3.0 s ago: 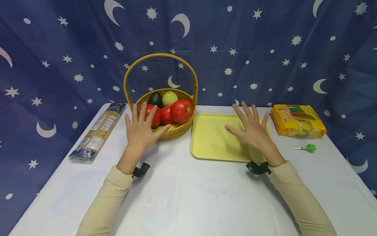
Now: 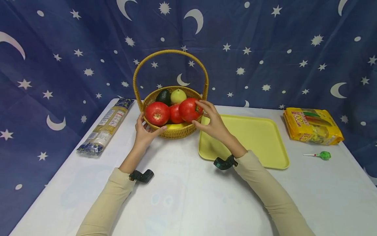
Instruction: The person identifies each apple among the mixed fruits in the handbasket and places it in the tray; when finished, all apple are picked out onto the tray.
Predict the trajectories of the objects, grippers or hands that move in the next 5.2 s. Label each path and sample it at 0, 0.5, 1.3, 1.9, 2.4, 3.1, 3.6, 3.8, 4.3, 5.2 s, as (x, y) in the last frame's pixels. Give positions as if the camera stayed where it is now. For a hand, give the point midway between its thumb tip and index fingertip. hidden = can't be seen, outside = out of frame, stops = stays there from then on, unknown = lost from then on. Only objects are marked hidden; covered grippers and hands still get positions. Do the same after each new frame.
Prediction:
red apple: (190, 110) (191, 110) (190, 110) (192, 111) (194, 112) (196, 113) (199, 113) (200, 113) (200, 113) (209, 111)
right hand: (193, 112) (192, 109) (189, 110) (190, 110) (193, 111) (195, 112) (197, 111) (198, 111) (197, 111) (206, 108)

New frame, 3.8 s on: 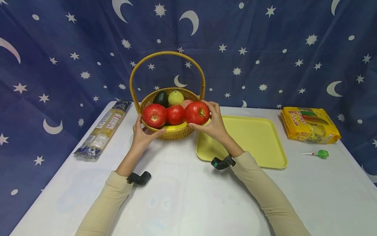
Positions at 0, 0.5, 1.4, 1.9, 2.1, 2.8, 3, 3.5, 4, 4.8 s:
red apple: (197, 113) (197, 114) (206, 111) (212, 110) (214, 111) (213, 119) (212, 120) (212, 118) stops
right hand: (195, 112) (194, 112) (203, 109) (209, 107) (210, 108) (209, 116) (209, 117) (213, 116) stops

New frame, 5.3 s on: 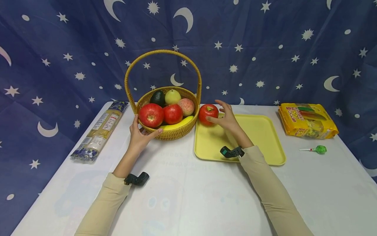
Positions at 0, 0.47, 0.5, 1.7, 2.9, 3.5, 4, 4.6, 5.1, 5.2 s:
right hand: (211, 109) (208, 109) (207, 109) (189, 115) (173, 112) (171, 111) (168, 112) (170, 114) stops

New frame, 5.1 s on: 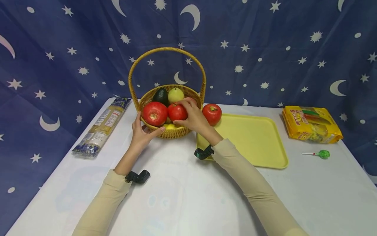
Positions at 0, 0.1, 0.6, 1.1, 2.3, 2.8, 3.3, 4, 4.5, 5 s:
red apple: (177, 113) (178, 113) (179, 112) (180, 112) (184, 111) (185, 112) (188, 114) (195, 115) (200, 114) (209, 113)
right hand: (175, 114) (175, 113) (176, 113) (178, 113) (184, 113) (185, 113) (189, 115) (196, 117) (201, 116) (210, 116)

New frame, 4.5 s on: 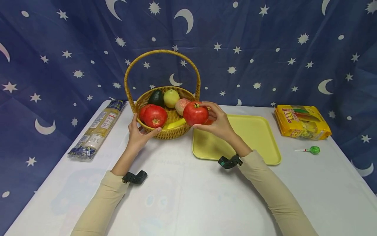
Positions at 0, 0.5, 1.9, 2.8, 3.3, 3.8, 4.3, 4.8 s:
red apple: (196, 114) (204, 113) (218, 112) (226, 109) (229, 111) (229, 113) (229, 116) (228, 118)
right hand: (196, 116) (205, 115) (219, 113) (227, 110) (230, 111) (230, 113) (229, 115) (228, 117)

